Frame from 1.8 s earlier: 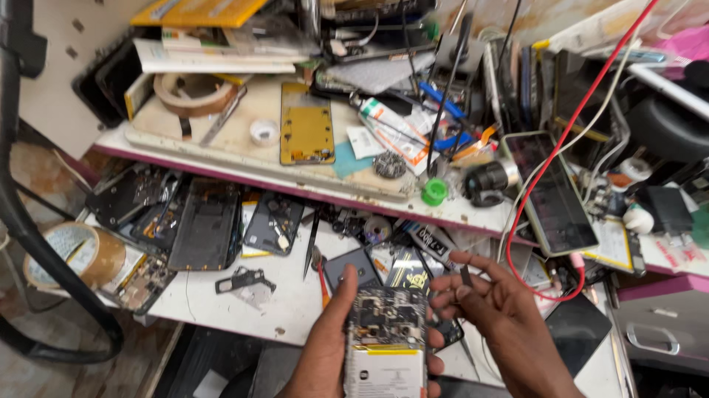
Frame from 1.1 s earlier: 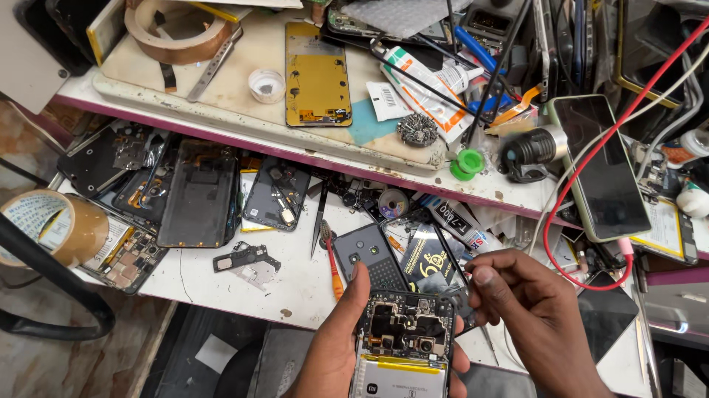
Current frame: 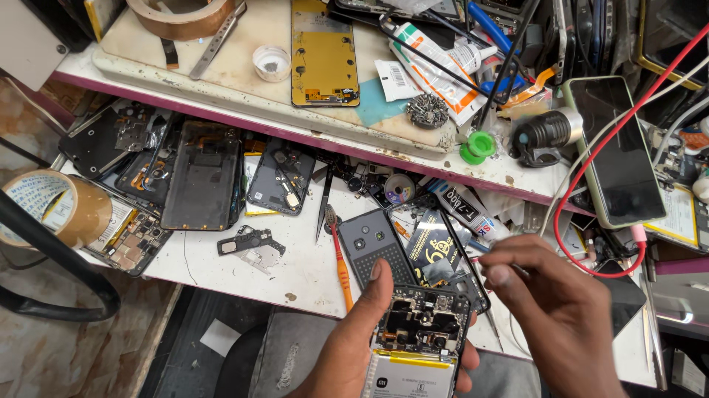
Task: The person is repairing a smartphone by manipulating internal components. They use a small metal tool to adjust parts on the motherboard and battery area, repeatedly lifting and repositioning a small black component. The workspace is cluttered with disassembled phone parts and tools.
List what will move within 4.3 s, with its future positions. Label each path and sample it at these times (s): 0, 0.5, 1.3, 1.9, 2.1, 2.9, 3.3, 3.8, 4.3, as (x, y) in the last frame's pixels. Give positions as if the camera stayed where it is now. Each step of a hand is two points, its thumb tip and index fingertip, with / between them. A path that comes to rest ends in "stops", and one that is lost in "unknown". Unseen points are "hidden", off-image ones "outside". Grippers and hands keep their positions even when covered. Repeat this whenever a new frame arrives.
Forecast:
opened smartphone with white battery: (412, 374) (426, 394) (426, 393) outside outside (420, 392) (426, 393) (432, 392) outside
small flat metal pry tool: (477, 261) (459, 312) (451, 314) (445, 315) (453, 318) (454, 310) (443, 311) (442, 313) (440, 316)
small black phone motherboard: (423, 322) (437, 343) (430, 343) (433, 348) (439, 348) (426, 337) (426, 341) (426, 342) (430, 350)
left hand: (373, 263)/(457, 302) (392, 279)/(461, 310) (394, 280)/(448, 282) (397, 288)/(455, 325) (406, 289)/(465, 339) (385, 278)/(454, 319) (387, 286)/(449, 318) (389, 288)/(450, 310) (395, 300)/(457, 338)
right hand: (494, 272)/(483, 261) (473, 327)/(473, 302) (461, 327)/(457, 305) (465, 335)/(454, 315) (472, 330)/(461, 311) (470, 315)/(470, 301) (460, 326)/(458, 305) (454, 325)/(453, 303) (458, 342)/(451, 315)

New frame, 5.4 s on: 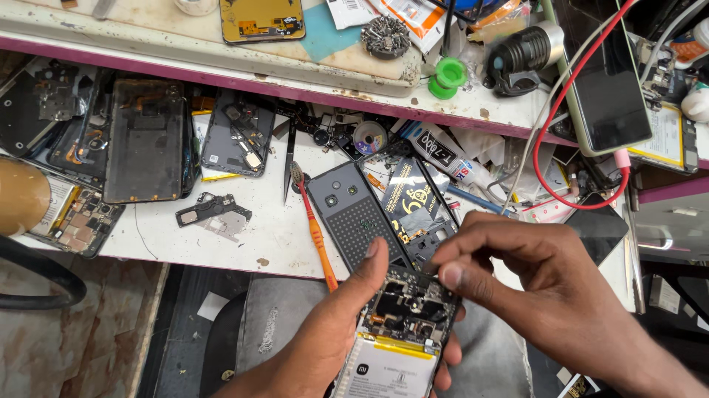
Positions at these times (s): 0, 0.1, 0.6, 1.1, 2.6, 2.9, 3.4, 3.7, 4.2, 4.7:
opened smartphone with white battery: (392, 363) (392, 358) (391, 345) (391, 345) (390, 339) (387, 333) (384, 328) (378, 322) (378, 314) (381, 315)
small flat metal pry tool: (431, 269) (442, 254) (469, 223) (484, 235) (497, 246) (493, 247) (486, 246) (482, 241) (420, 270) (416, 277)
small black phone motherboard: (411, 307) (409, 303) (402, 286) (400, 285) (398, 279) (393, 274) (389, 270) (377, 264) (371, 256) (373, 258)
left hand: (371, 242)/(449, 305) (366, 240)/(448, 298) (350, 224)/(447, 286) (346, 222)/(453, 283) (340, 219)/(449, 272) (338, 218)/(440, 267) (331, 213)/(436, 264) (325, 209)/(429, 257) (403, 302)/(422, 262) (413, 298)/(422, 265)
right hand: (447, 276)/(437, 266) (458, 256)/(447, 252) (479, 220)/(460, 200) (497, 202)/(488, 191) (487, 205)/(480, 197) (485, 207)/(473, 198) (479, 210)/(467, 197) (479, 207)/(465, 212) (435, 285)/(426, 268) (434, 287)/(426, 268)

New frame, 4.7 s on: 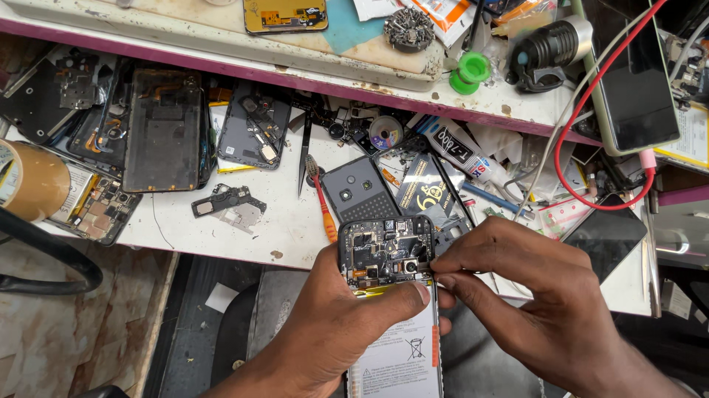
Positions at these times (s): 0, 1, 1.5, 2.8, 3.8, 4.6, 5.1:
opened smartphone with white battery: (393, 310) (390, 312) (390, 310) (390, 317) (388, 306) (392, 310) (370, 286)
small flat metal pry tool: (430, 273) (433, 275) hidden (455, 260) (435, 269) (458, 257) (454, 262)
small black phone motherboard: (387, 252) (391, 258) (381, 251) (393, 261) (386, 258) (391, 255) (345, 217)
left hand: (427, 293)/(436, 261) (432, 292)/(440, 273) (422, 285)/(429, 267) (437, 301)/(437, 271) (426, 284)/(424, 260) (433, 296)/(439, 268) (379, 262)/(394, 221)
right hand: (448, 284)/(441, 264) (450, 284)/(443, 274) (442, 276)/(440, 262) (478, 256)/(470, 251) (454, 278)/(457, 256) (478, 257)/(468, 257) (409, 325)/(421, 337)

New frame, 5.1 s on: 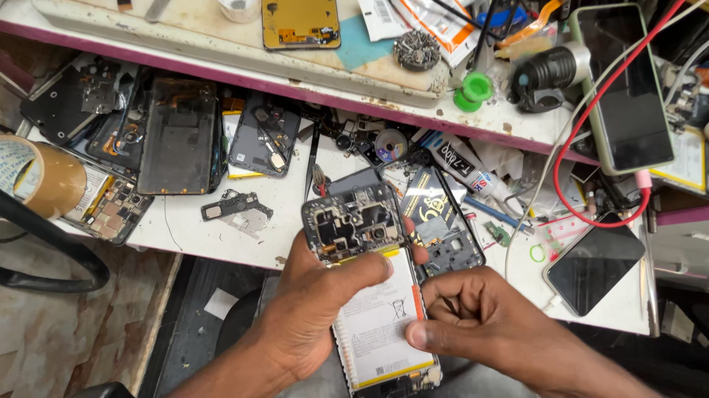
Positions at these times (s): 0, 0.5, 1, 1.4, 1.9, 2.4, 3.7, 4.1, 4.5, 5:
opened smartphone with white battery: (374, 292) (379, 265) (395, 289) (401, 298) (401, 296) (405, 299) (398, 279) (399, 272) (405, 282) (404, 283)
small flat metal pry tool: (456, 272) (452, 277) hidden hidden hidden hidden hidden (457, 290) (462, 302) (465, 303)
small black phone motherboard: (352, 224) (373, 199) (402, 227) (412, 235) (415, 238) (428, 253) (402, 213) (401, 208) (406, 223) (408, 223)
left hand: (385, 268)/(399, 230) (371, 233)/(399, 223) (395, 258)/(409, 255) (406, 270)/(417, 260) (407, 265)/(414, 267) (415, 286)/(411, 286) (396, 246)/(415, 242) (390, 240)/(409, 236) (399, 257)/(413, 236) (401, 258)/(415, 233)
right hand: (410, 331)/(422, 344) (426, 293)/(417, 294) (464, 250)/(454, 235) (437, 278)/(424, 249) (435, 281)/(422, 256) (456, 289)/(436, 269) (457, 242)/(454, 232) (417, 297)/(408, 296) (411, 315)/(408, 304) (416, 315)/(412, 301)

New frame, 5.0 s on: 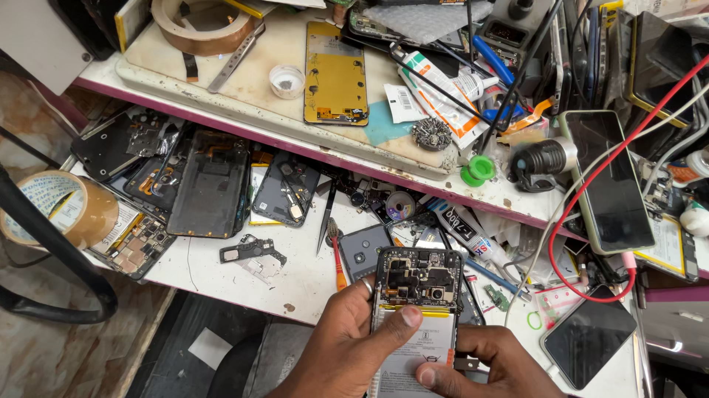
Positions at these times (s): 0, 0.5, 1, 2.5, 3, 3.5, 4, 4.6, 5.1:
opened smartphone with white battery: (412, 336) (407, 338) (407, 345) (407, 344) (409, 348) (406, 339) (410, 341) (411, 354) (409, 357)
small black phone motherboard: (419, 279) (409, 280) (409, 290) (412, 295) (416, 298) (404, 281) (408, 284) (408, 307) (406, 309)
left hand: (415, 311)/(426, 289) (353, 259)/(408, 266) (360, 261)/(395, 280) (366, 265)/(400, 301) (371, 267)/(399, 307) (360, 258)/(389, 283) (423, 325)/(393, 255) (428, 330)/(397, 281) (425, 332)/(399, 283)
right hand: (420, 371)/(415, 356) (420, 373)/(411, 360) (408, 374)/(403, 349) (411, 378)/(398, 341) (413, 379)/(403, 340) (414, 359)/(402, 344) (415, 362)/(433, 358) (428, 385)/(434, 334) (415, 384)/(422, 353)

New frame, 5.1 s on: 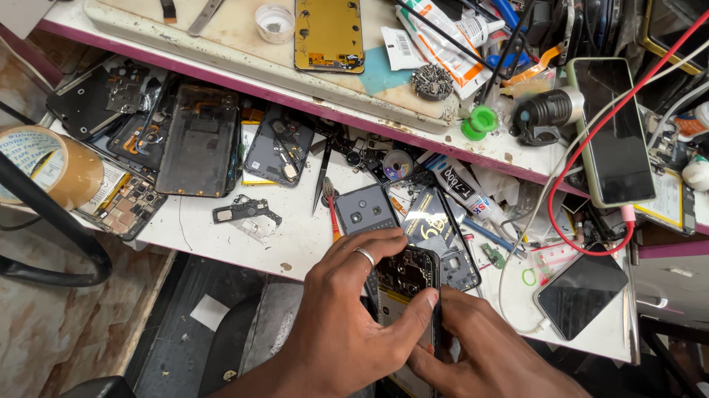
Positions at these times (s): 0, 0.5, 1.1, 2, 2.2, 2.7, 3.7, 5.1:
opened smartphone with white battery: (408, 321) (405, 321) (428, 320) (421, 319) (421, 322) (418, 321) (427, 319) (498, 247)
small black phone motherboard: (407, 273) (400, 273) (420, 276) (424, 267) (415, 264) (404, 244) (395, 254) (379, 246)
left hand: (427, 297)/(399, 247) (419, 294)/(411, 245) (421, 309)/(427, 259) (390, 265)/(418, 245) (384, 259)/(408, 245) (380, 240)/(398, 226) (395, 265)/(416, 230) (360, 242)/(379, 224)
right hand: (413, 347)/(420, 317) (412, 343)/(416, 315) (422, 334)/(419, 294) (418, 332)/(406, 317) (421, 339)/(404, 322) (422, 337)/(410, 315) (424, 333)/(414, 321) (491, 272)/(494, 259)

